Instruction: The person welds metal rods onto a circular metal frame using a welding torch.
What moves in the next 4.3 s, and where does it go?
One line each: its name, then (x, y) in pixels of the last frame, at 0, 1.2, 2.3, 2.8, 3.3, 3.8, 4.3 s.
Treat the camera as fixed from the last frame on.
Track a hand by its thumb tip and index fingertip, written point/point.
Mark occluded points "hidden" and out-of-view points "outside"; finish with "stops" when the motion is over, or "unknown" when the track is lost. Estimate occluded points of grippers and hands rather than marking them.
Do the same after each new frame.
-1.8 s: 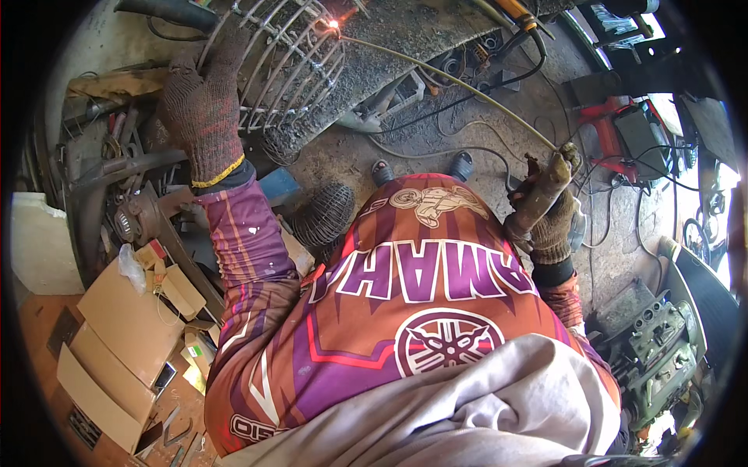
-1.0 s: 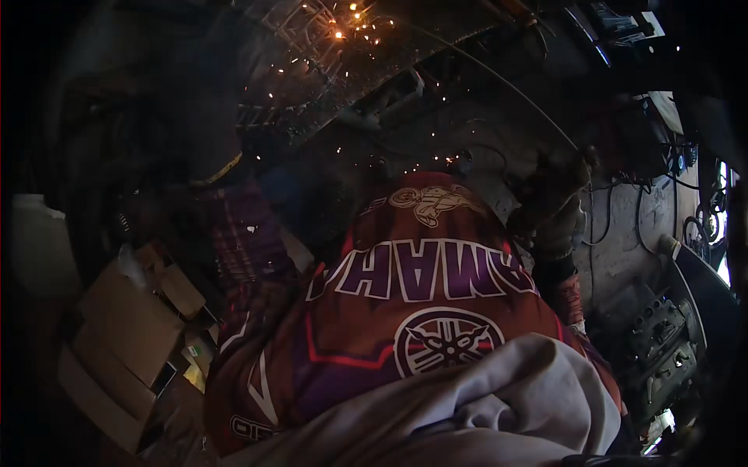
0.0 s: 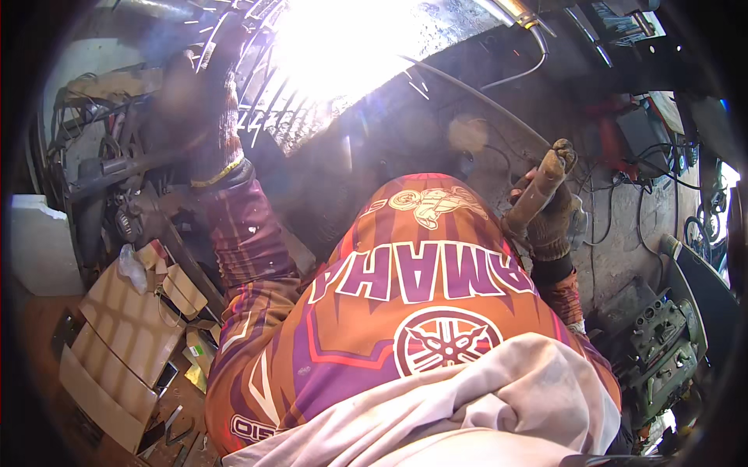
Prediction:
left hand: (210, 63)/(195, 48) (240, 27)/(201, 50) (241, 38)/(199, 48) (245, 24)/(204, 45) (222, 44)/(199, 45) (225, 43)/(210, 41) (205, 35)/(196, 54)
right hand: (519, 185)/(528, 171) (523, 180)/(527, 160) (528, 182)/(536, 158) (518, 188)/(528, 168) (515, 189)/(527, 169) (526, 191)/(537, 168) (538, 189)/(540, 175)

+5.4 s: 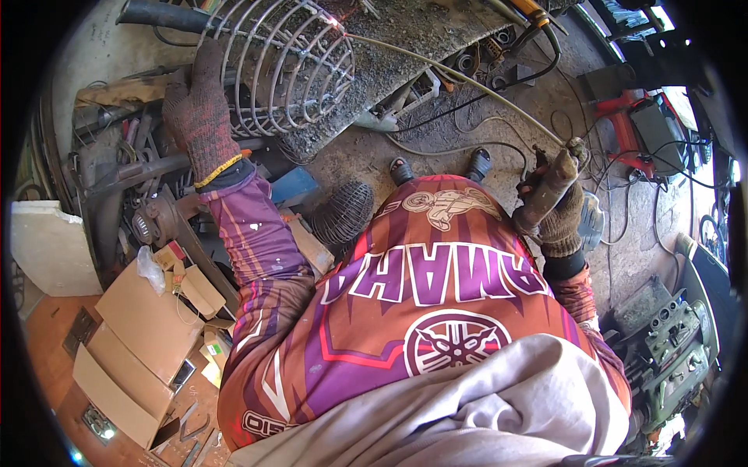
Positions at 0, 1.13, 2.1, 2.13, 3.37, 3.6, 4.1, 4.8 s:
left hand: (213, 42)/(208, 60) (210, 51)/(197, 55) (211, 65)/(200, 52) (213, 64)/(199, 52) (192, 74)/(200, 53) (215, 55)/(201, 51) (207, 60)/(196, 65) (213, 61)/(197, 62)
right hand: (538, 179)/(539, 164) (538, 175)/(542, 152) (558, 170)/(544, 157) (556, 171)/(544, 157) (555, 169)/(545, 156) (536, 174)/(538, 161) (525, 181)/(535, 165) (543, 180)/(544, 162)

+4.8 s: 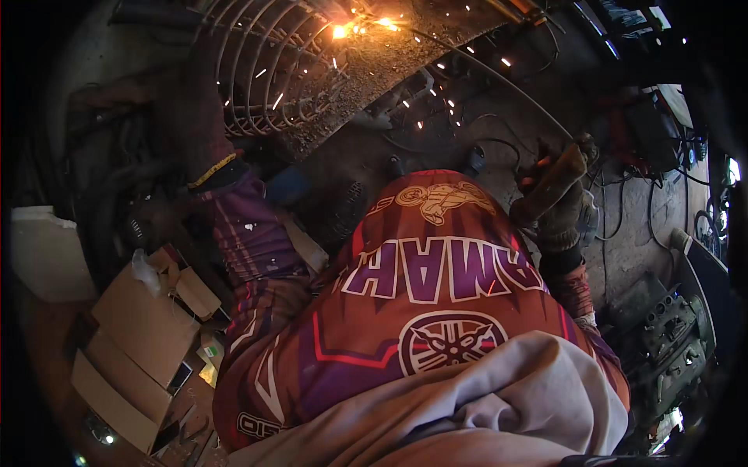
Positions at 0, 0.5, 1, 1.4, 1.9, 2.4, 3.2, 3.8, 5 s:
dome-shaped metal rod cage: (277, 67) (271, 67) (270, 67) (270, 68) (257, 68) (265, 66) (265, 68) (273, 66) (276, 64)
left hand: (205, 61)/(189, 63) (201, 41)/(197, 66) (198, 48)/(190, 62) (199, 46)/(192, 60) (176, 62)/(176, 77) (187, 54)/(183, 74) (186, 59)/(178, 79) (194, 52)/(184, 72) (211, 64)/(191, 58)
right hand: (540, 173)/(541, 155) (531, 177)/(535, 160) (520, 186)/(532, 165) (520, 184)/(530, 166) (537, 176)/(535, 165) (530, 178)/(532, 163) (538, 176)/(529, 164) (550, 164)/(538, 150) (541, 172)/(545, 154)

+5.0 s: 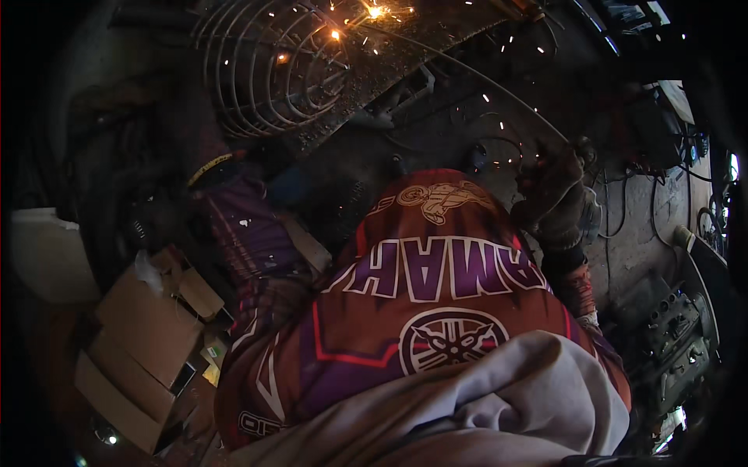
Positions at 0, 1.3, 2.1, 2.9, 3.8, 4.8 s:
left hand: (208, 68)/(189, 62) (216, 66)/(185, 68) (191, 49)/(186, 74) (201, 60)/(185, 69) (190, 63)/(180, 72) (192, 47)/(189, 69)
right hand: (536, 170)/(541, 152) (529, 173)/(537, 155) (519, 177)/(531, 159) (547, 162)/(536, 156) (521, 170)/(531, 158) (522, 172)/(532, 158)

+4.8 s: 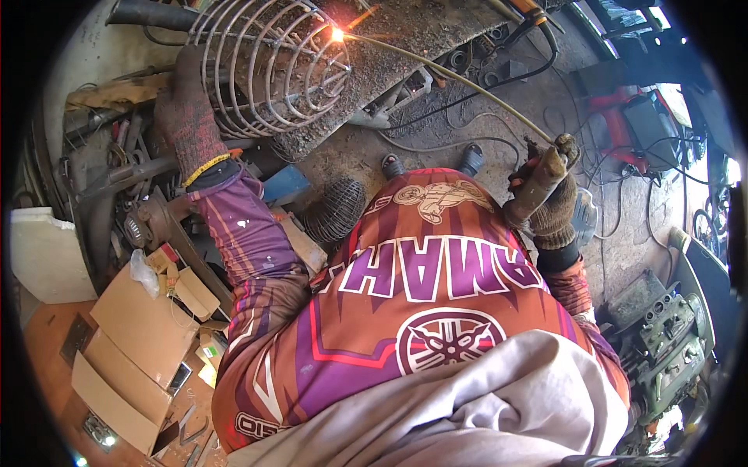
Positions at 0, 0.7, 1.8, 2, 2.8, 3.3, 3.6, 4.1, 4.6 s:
left hand: (193, 45)/(189, 67) (185, 89)/(176, 68) (196, 47)/(185, 73) (195, 58)/(179, 73) (195, 55)/(183, 63) (193, 49)/(189, 69) (191, 51)/(186, 65) (195, 52)/(186, 72) (205, 69)/(179, 71)

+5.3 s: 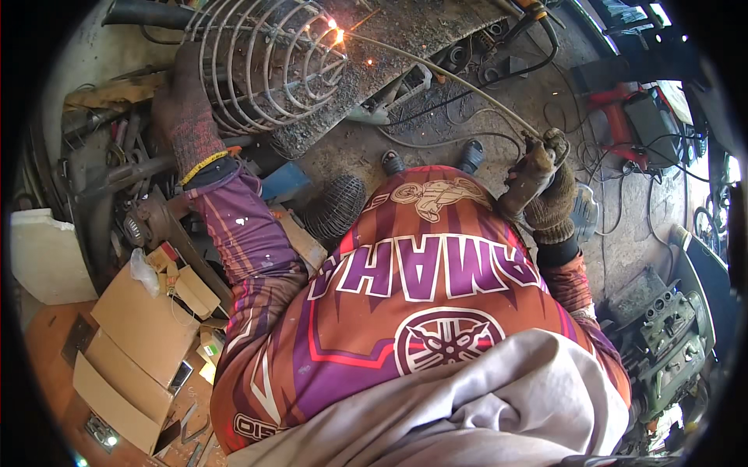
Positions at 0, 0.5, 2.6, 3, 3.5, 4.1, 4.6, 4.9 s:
dome-shaped metal rod cage: (264, 62) (262, 64) (262, 64) (263, 64) (251, 72) (309, 52) (341, 34) (325, 42)
welding electrode holder with rod: (531, 177) (527, 178) (528, 180) (548, 172) (562, 156) (563, 158) (572, 160) (578, 154)
left hand: (194, 49)/(182, 67) (193, 55)/(183, 62) (189, 53)/(183, 63) (182, 55)/(183, 68) (151, 80)/(175, 68) outside outside (296, 19)/(286, 13)
right hand: (516, 168)/(526, 145) (506, 180)/(519, 149) (515, 174)/(524, 140) (530, 164)/(541, 145) (536, 163)/(548, 147) (542, 163)/(554, 144) (542, 164)/(563, 137) (548, 158)/(567, 140)

